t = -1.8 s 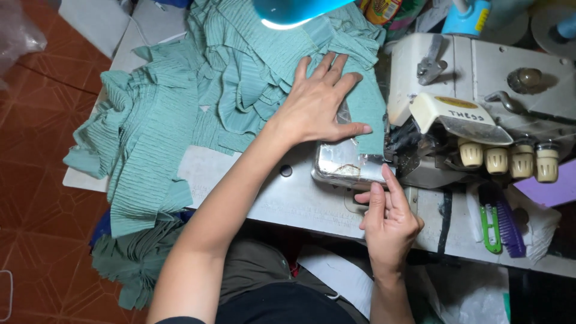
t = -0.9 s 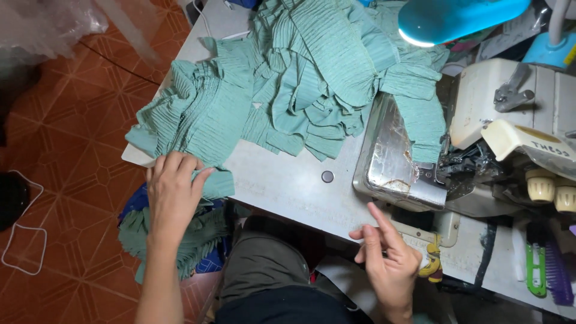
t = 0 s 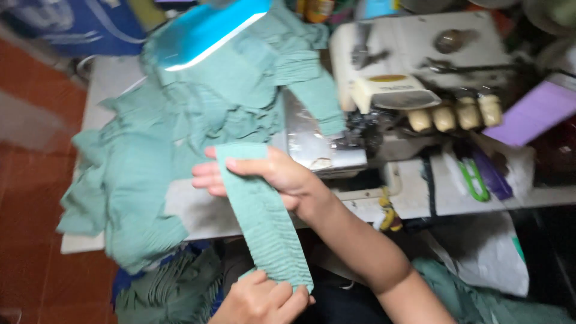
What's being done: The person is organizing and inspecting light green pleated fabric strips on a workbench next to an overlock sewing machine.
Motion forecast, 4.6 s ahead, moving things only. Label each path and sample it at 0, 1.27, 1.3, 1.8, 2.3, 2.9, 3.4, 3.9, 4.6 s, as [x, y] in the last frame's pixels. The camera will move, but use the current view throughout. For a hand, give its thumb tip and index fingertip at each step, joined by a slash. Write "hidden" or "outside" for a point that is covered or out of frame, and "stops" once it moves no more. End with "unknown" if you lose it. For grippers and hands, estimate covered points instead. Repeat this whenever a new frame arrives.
light green pleated fabric strip: [317, 101] [317, 101] [317, 101] [310, 88] [305, 69] hidden hidden hidden hidden
light green pleated fabric strip: [263, 219] [346, 182] [347, 182] [342, 170] [337, 159] [337, 166] [329, 143] [329, 133] [308, 101]
left hand: [312, 290]/[295, 297] [343, 190]/[339, 152] [342, 189]/[340, 152] [339, 176]/[337, 129] [332, 130]/[317, 84] [304, 102]/[300, 81] [348, 214]/[343, 177] [341, 173]/[332, 124] [313, 109]/[285, 72]
right hand: [227, 165]/[206, 153] [339, 205]/[330, 185] [340, 204]/[332, 185] [339, 215]/[339, 194] [338, 223]/[356, 193] [341, 230]/[355, 200] [342, 218]/[352, 188] [344, 193]/[347, 167] [344, 194]/[350, 166]

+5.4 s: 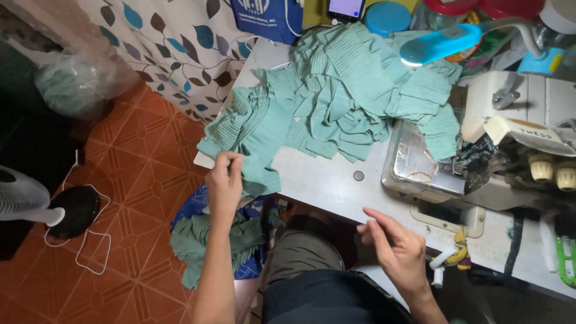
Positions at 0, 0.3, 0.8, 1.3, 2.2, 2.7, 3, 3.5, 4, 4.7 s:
light green pleated fabric strip: [261, 140] [291, 144] [418, 202] [422, 224] [425, 214] [426, 199] [429, 194] [441, 170] [443, 167] [438, 125]
left hand: [239, 158]/[242, 160] [273, 155]/[277, 161] [433, 195]/[444, 178] [421, 209]/[451, 196] [445, 185]/[451, 152] [451, 143]/[450, 109] [442, 109]/[428, 83] [437, 219]/[445, 201] [441, 206]/[451, 159] [445, 147]/[437, 103]
right hand: [371, 224]/[365, 210] [315, 192]/[328, 153] [411, 202]/[408, 195] [392, 255]/[378, 251] [405, 259]/[405, 243] [401, 257]/[439, 243] [408, 252]/[435, 235] [420, 231]/[445, 214] [435, 210]/[455, 189] [444, 194]/[453, 176]

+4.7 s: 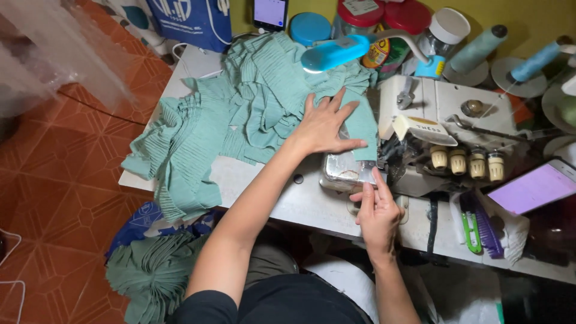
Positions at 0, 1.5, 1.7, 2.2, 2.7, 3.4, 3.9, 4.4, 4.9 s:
light green pleated fabric strip: [193, 148] [195, 143] [237, 154] [354, 178] [359, 201] [365, 197] [364, 180] [367, 167] [366, 171]
left hand: [366, 144]/[357, 104] [184, 138]/[179, 143] [271, 184]/[268, 184] [352, 251]/[351, 233] [369, 201]/[371, 178] [375, 185]/[376, 150] [373, 142]/[367, 109] [372, 192]/[373, 189] [365, 205]/[371, 167]
right hand: [369, 186]/[375, 169] [277, 168]/[270, 156] [275, 150]/[256, 166] [356, 149]/[339, 142] [345, 209]/[341, 206] [355, 205]/[352, 201] [356, 220]/[363, 205] [357, 219]/[380, 199] [362, 212]/[379, 194]

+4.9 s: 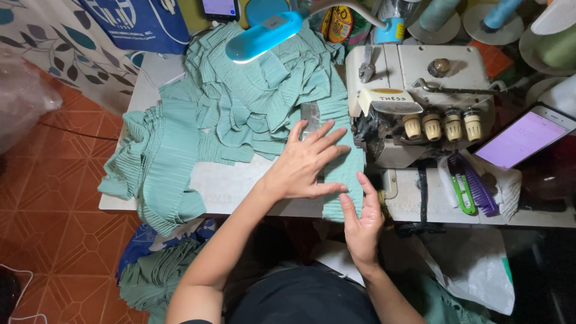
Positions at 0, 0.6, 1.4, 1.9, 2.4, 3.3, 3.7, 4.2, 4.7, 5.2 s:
light green pleated fabric strip: [342, 153] [336, 124] [328, 99] [331, 106] [331, 106] [331, 106] [331, 106] hidden hidden hidden
light green pleated fabric strip: [171, 164] [171, 164] [171, 164] [171, 165] [223, 184] [342, 190] [341, 194] [343, 186] [341, 168] [340, 153]
left hand: [345, 189]/[346, 148] [343, 139]/[337, 102] [306, 86]/[310, 72] [175, 190]/[166, 193] [254, 224]/[254, 215] [357, 148]/[357, 136] [344, 174]/[352, 154] [344, 165]/[349, 137] [347, 125]/[342, 97] [335, 79]/[314, 71]
right hand: [345, 196]/[360, 174] [353, 172]/[353, 155] [348, 181]/[359, 158] [302, 191]/[297, 175] [251, 223]/[237, 188] [321, 225]/[315, 220] [329, 229]/[329, 217] [333, 221]/[337, 204] [335, 220]/[352, 197] [335, 217]/[352, 194]

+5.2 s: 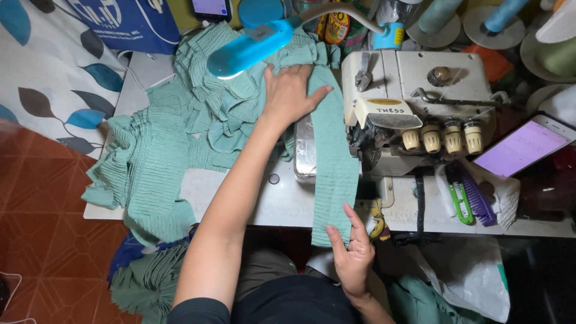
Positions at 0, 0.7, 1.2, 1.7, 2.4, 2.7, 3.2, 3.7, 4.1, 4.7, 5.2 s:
light green pleated fabric strip: [335, 162] [321, 125] [290, 96] [269, 85] [275, 93] stops
light green pleated fabric strip: [158, 176] [158, 176] [158, 176] [158, 176] [158, 176] [142, 175] [231, 229] [258, 247] [293, 201] [334, 192] [340, 185]
heap of light green pleated strips: [248, 90] [240, 94] [242, 103] [240, 96] stops
left hand: [330, 86]/[308, 76] [246, 40]/[249, 43] [202, 27]/[198, 31] [167, 29]/[170, 32] [176, 210]/[159, 207] [144, 193]/[139, 203] [259, 237]/[251, 233] [312, 295]/[294, 294] [316, 282]/[305, 286] [339, 203]/[339, 180] [342, 195]/[347, 171]
right hand: [329, 231]/[347, 206] [336, 206]/[351, 183] [340, 186]/[346, 166] [335, 183]/[346, 159] [296, 205]/[291, 189] [277, 213]/[271, 202] [265, 229]/[247, 200] [265, 208]/[251, 199] [293, 159]/[296, 117] [334, 220]/[351, 192] [335, 216]/[348, 190]

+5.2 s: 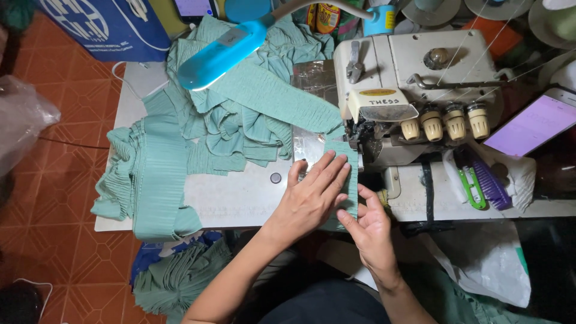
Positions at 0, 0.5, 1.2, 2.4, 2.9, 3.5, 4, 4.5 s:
light green pleated fabric strip: [275, 95] [275, 95] [260, 84] hidden hidden hidden hidden hidden
light green pleated fabric strip: [342, 180] [343, 184] [339, 165] [317, 119] [295, 94] [290, 86] [279, 100] [279, 100]
heap of light green pleated strips: [236, 97] [236, 97] [236, 97] [233, 96] [241, 97] [234, 98] [205, 112] [205, 112]
left hand: [344, 191]/[347, 166] [340, 177]/[340, 158] [340, 123]/[331, 89] [233, 50]/[235, 51] [203, 27]/[202, 30] [219, 61]/[225, 42] [189, 220]/[164, 223] [161, 211]/[159, 215]
right hand: [340, 212]/[352, 184] [341, 212]/[360, 182] [340, 217]/[346, 196] [343, 191]/[353, 171] [347, 177]/[350, 157] [333, 190]/[341, 161] [302, 200]/[297, 185] [276, 217]/[269, 207]

